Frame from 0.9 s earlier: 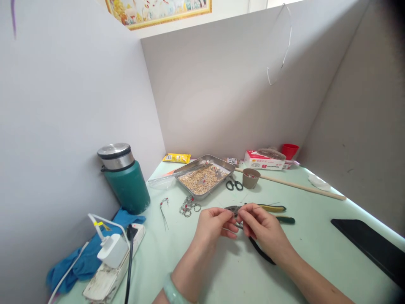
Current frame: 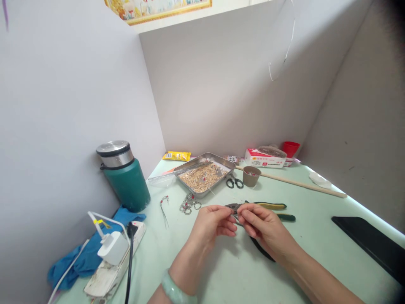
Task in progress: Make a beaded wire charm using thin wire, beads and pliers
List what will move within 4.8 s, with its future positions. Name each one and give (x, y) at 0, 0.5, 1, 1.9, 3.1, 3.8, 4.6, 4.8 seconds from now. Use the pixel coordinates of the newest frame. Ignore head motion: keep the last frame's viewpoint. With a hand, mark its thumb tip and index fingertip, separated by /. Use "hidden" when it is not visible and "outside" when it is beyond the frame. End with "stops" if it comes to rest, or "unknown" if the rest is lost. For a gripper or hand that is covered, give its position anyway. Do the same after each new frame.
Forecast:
thin wire with bead: (234, 212) (236, 213) (235, 217) (234, 218) (242, 218) (243, 216) (248, 214) (249, 215)
left hand: (233, 209)/(236, 214) (233, 211)/(235, 216) (230, 218)/(235, 226) (233, 214)/(233, 217) (243, 226)/(240, 221) (243, 220)/(239, 220) (247, 226)/(247, 217) (254, 233)/(247, 220)
right hand: (243, 210)/(238, 212) (243, 209)/(240, 211) (241, 216)/(239, 222) (246, 221)/(241, 228) (249, 210)/(245, 216) (253, 208)/(248, 213) (260, 204)/(257, 212) (259, 203)/(257, 212)

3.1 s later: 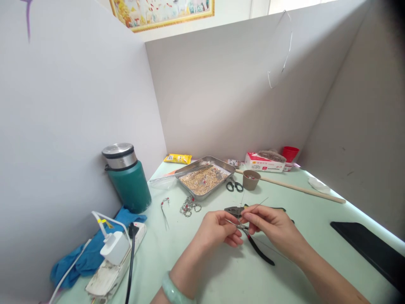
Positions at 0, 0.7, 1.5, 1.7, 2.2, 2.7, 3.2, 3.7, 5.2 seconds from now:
thin wire with bead: (241, 220) (242, 219) (247, 216) (247, 217) (245, 217) (253, 237) (251, 231) (251, 229) (248, 223)
left hand: (241, 228)/(239, 224) (242, 222)/(238, 222) (246, 228)/(245, 220) (252, 235)/(245, 223) (246, 220)/(245, 227) (249, 250)/(252, 257) (251, 238)/(250, 247) (248, 240)/(248, 245) (243, 232)/(243, 235)
right hand: (247, 213)/(244, 219) (251, 211)/(247, 215) (258, 207)/(255, 215) (257, 206)/(256, 215) (254, 209)/(253, 216) (258, 223)/(261, 236) (261, 220)/(260, 230) (258, 216)/(260, 230) (261, 209)/(256, 216)

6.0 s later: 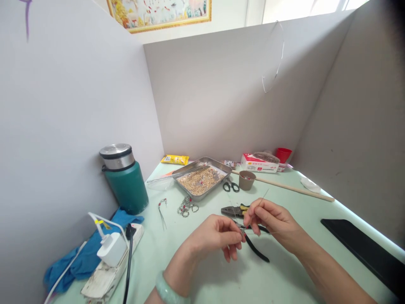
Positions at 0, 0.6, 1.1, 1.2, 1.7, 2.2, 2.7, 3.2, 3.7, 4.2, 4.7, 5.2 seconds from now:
thin wire with bead: (243, 229) (243, 227) (233, 222) (231, 220) (223, 214) (217, 206) (219, 203) stops
small black-handled needle-nose pliers: (248, 232) (248, 232) (249, 233) (249, 235) (250, 238) (234, 220) (238, 221) (239, 222) (240, 222) stops
left hand: (244, 238)/(245, 242) (241, 237)/(244, 242) (232, 220)/(232, 223) (230, 218)/(230, 222) (221, 212)/(222, 216) (216, 204)/(218, 208) (218, 209)/(221, 213) stops
right hand: (256, 209)/(252, 217) (252, 207)/(248, 214) (249, 241)/(247, 232) (249, 247)/(246, 234) (251, 241)/(249, 241) (237, 215)/(226, 214) (239, 227)/(229, 212) (241, 228)/(232, 214) (242, 228)/(234, 215) (243, 227)/(235, 214) stops

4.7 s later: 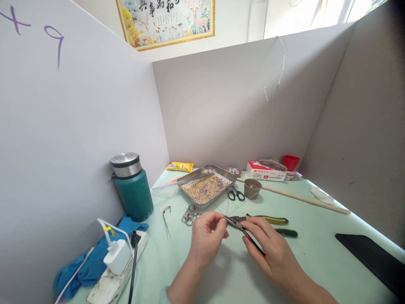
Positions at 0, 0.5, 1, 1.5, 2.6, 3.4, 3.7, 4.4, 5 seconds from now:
small black-handled needle-nose pliers: (246, 234) (247, 233) (246, 234) (245, 233) (246, 234) (246, 235) (246, 234) (246, 234) (244, 250)
right hand: (249, 239)/(241, 226) (249, 238)/(241, 227) (247, 238)/(239, 228) (247, 239)/(238, 226) (248, 239)/(240, 228) (246, 241)/(239, 230) (247, 239)/(240, 230) (247, 240)/(239, 231) (245, 249)/(239, 242)

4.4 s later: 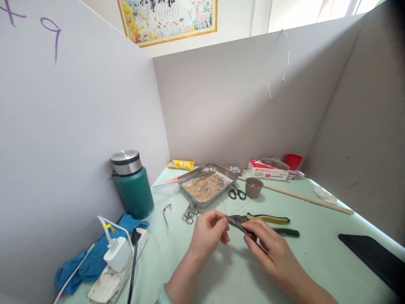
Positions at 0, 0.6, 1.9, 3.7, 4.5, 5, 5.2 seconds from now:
thin wire with bead: (227, 215) (226, 216) (242, 230) (243, 241) (239, 233) (238, 225) (244, 233)
small black-handled needle-nose pliers: (247, 234) (245, 250) (248, 254) stops
left hand: (228, 220)/(228, 225) (224, 220)/(227, 225) (237, 234)/(242, 241) (240, 248)/(240, 254) (238, 237)/(237, 242) (234, 224)/(235, 232) (243, 233)/(243, 243)
right hand: (248, 239)/(241, 231) (246, 248)/(240, 241) (248, 230)/(244, 239) unknown

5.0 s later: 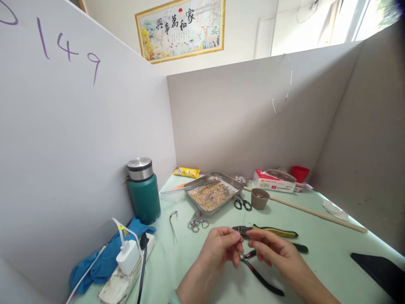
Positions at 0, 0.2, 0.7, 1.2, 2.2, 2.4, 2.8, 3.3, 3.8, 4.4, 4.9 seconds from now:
thin wire with bead: (244, 235) (250, 243) (251, 245) (252, 246) (235, 226) stops
small black-handled needle-nose pliers: (253, 263) (253, 263) (253, 263) (253, 263) (260, 248) (268, 242) (257, 241) (255, 248) stops
left hand: (240, 234)/(241, 242) (249, 243)/(249, 254) (253, 248)/(253, 254) (253, 252)/(249, 255) (236, 229)/(234, 233) (236, 229)/(235, 233) (235, 227)/(235, 230) (235, 233)/(238, 237) stops
right hand: (255, 241)/(247, 234) (251, 242)/(243, 240) (254, 237)/(254, 247) (254, 239)/(253, 249) (262, 247)/(258, 249) (269, 230)/(254, 231) (257, 246)/(247, 231) (256, 252)/(245, 234) (258, 251)/(245, 234) stops

